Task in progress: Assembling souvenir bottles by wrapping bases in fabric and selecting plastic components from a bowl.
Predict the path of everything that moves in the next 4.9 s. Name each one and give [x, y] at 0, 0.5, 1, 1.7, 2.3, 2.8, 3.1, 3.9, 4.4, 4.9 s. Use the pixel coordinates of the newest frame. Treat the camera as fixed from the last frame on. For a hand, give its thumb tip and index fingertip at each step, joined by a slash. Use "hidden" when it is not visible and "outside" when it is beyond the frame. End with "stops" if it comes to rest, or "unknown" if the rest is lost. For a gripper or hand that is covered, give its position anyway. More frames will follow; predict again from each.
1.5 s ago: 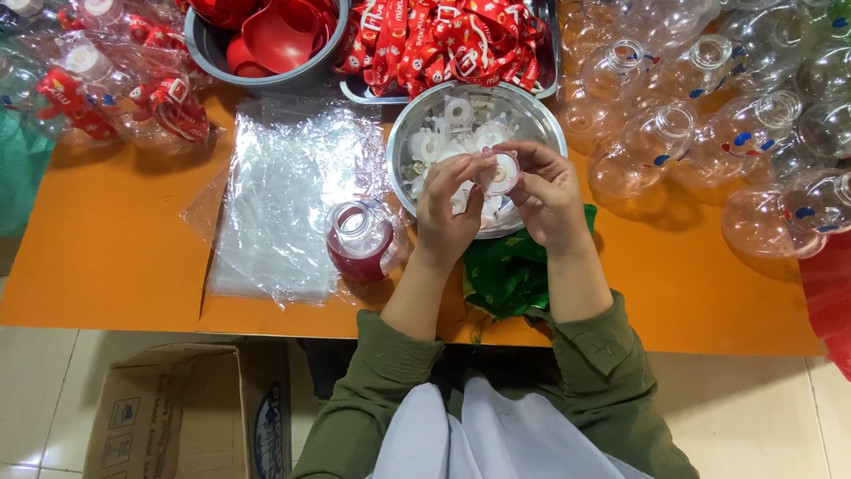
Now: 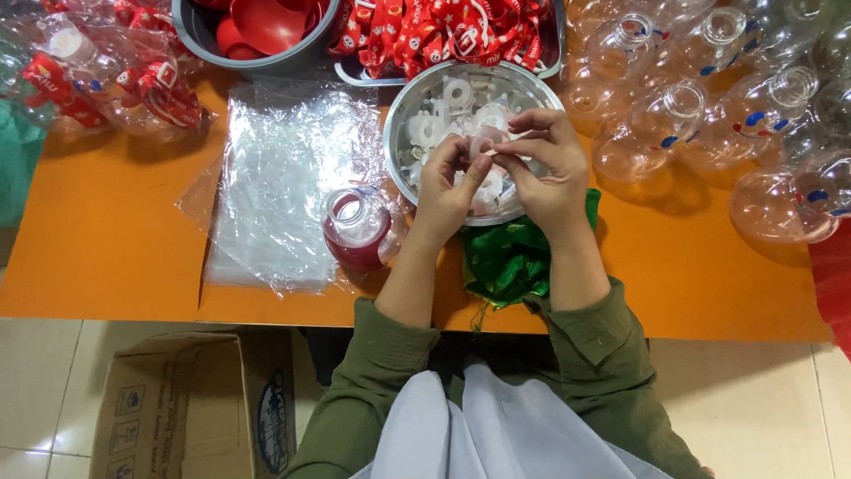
translucent pinkish bottle cap with white ring: [487, 142] [441, 128] [442, 127] [443, 130] [441, 129] [482, 151] [488, 153] [491, 157] [481, 160] [486, 163]
small white round cap insert: hidden hidden hidden hidden hidden [533, 158] [523, 159] [493, 161] hidden hidden
left hand: [492, 156]/[484, 156] [444, 139]/[444, 136] [445, 139]/[444, 136] [445, 139]/[444, 136] [443, 141]/[440, 137] [485, 163]/[478, 156] [488, 167]/[481, 156] [492, 173]/[487, 155] [476, 172]/[477, 161] [480, 174]/[479, 162]
right hand: [490, 150]/[496, 143] [487, 194]/[490, 181] [506, 151]/[513, 141] [507, 185]/[499, 188] [499, 176]/[498, 168] [529, 172]/[542, 157] [519, 179]/[538, 162] [494, 155]/[490, 171] [492, 153]/[486, 168] [482, 163]/[488, 133]

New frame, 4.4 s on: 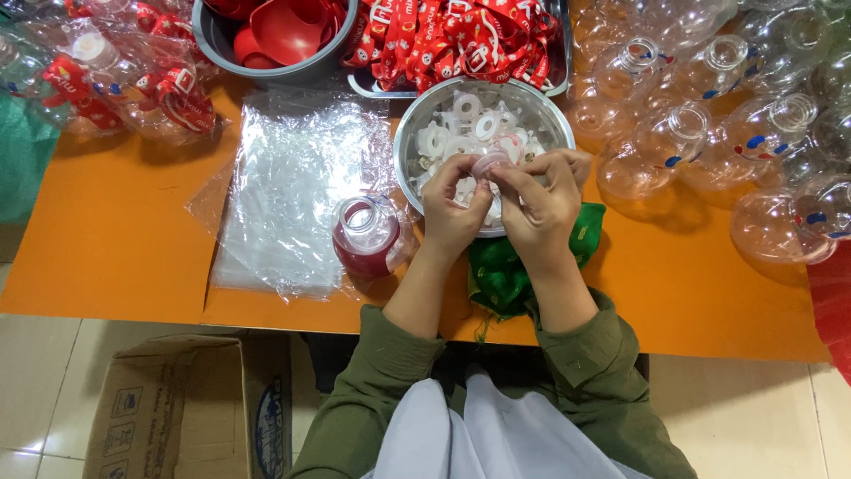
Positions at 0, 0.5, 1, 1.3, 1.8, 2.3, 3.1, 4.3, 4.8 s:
right hand: [502, 160]/[496, 174] [491, 170]/[498, 140] [495, 163]/[496, 146] [490, 157]/[490, 140] [491, 166]/[492, 146] [489, 163]/[488, 146] [491, 166]/[491, 148] [491, 170]/[497, 145] [493, 160]/[492, 139]

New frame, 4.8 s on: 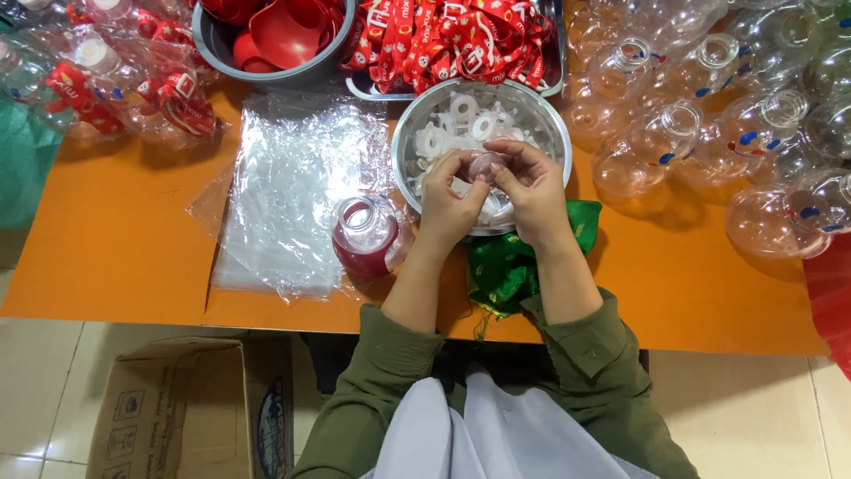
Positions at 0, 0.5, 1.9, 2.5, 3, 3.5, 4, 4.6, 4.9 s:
left hand: [485, 177]/[485, 162] [486, 173]/[483, 167] [477, 163]/[478, 160] [478, 169]/[473, 166] [476, 158]/[477, 163] [480, 160]/[474, 158] [486, 162]/[483, 136] [491, 168]/[492, 146] [491, 169]/[491, 150]
right hand: [489, 162]/[488, 141] [489, 169]/[488, 151] [485, 169]/[481, 169] [477, 169]/[478, 171] [473, 182]/[478, 165] [489, 166]/[495, 138] [488, 167]/[496, 135] [494, 169]/[498, 140] [494, 169]/[498, 146]

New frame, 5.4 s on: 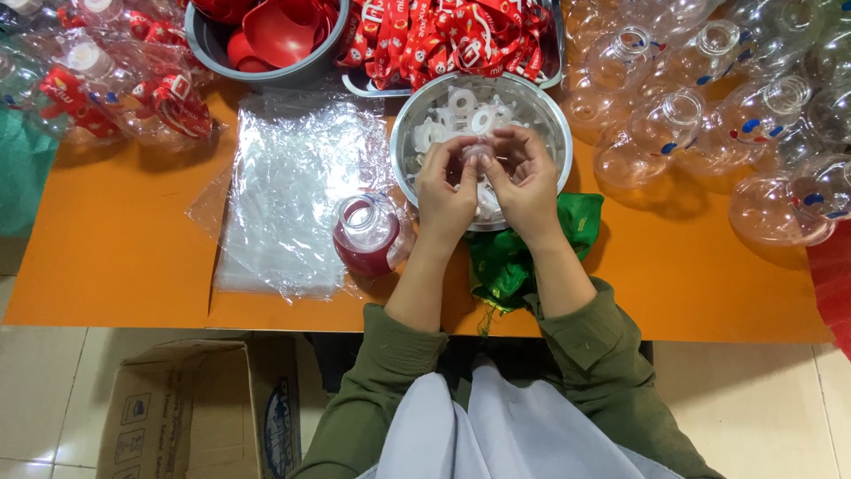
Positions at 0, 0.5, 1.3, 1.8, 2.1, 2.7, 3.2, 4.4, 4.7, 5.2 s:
translucent pinkish bottle cap with white ring: [477, 157] [477, 155] [485, 171] [483, 168] [479, 152] [491, 155] [487, 161] [486, 155] [490, 158] [487, 171]
left hand: [472, 156]/[474, 135] [477, 159]/[468, 141] [490, 170]/[491, 145] [489, 170]/[495, 145] [472, 155]/[472, 130] [491, 161]/[472, 130] [492, 166]/[480, 140] [488, 161]/[480, 136] [486, 161]/[481, 140] [487, 173]/[481, 157]
right hand: [485, 156]/[498, 131] [489, 153]/[484, 137] [495, 170]/[489, 157] [492, 168]/[488, 153] [488, 159]/[500, 122] [501, 158]/[501, 159] [493, 162]/[495, 161] [495, 162]/[496, 144] [493, 161]/[496, 147] [493, 168]/[494, 162]

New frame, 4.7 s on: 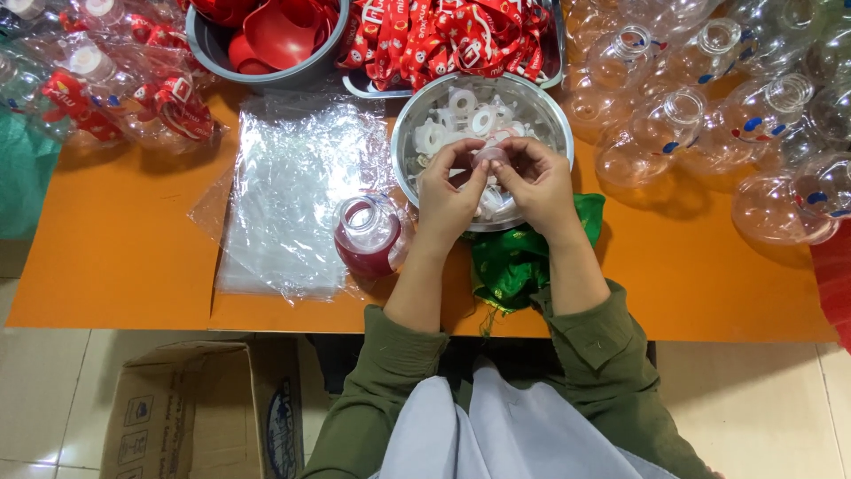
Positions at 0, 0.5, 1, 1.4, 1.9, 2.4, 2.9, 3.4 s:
translucent pinkish bottle cap with white ring: [489, 158] [487, 171] [493, 161] [506, 199] [495, 280] [507, 309] [524, 292] [513, 277]
small white round cap insert: hidden hidden hidden [506, 199] [494, 279] [507, 307] [524, 292] [513, 274]
left hand: [485, 161]/[480, 140] [487, 173]/[481, 157] [482, 167]/[486, 152] [496, 203]/[484, 198] [483, 266]/[479, 276] [504, 295]/[495, 296] [496, 304]/[502, 246] [486, 285]/[488, 247]
right hand: [493, 161]/[496, 147] [492, 168]/[494, 163] [504, 155]/[498, 147] [524, 198]/[537, 208] [493, 280]/[532, 275] [504, 299]/[535, 303] [512, 304]/[531, 298] [557, 316]/[570, 246]

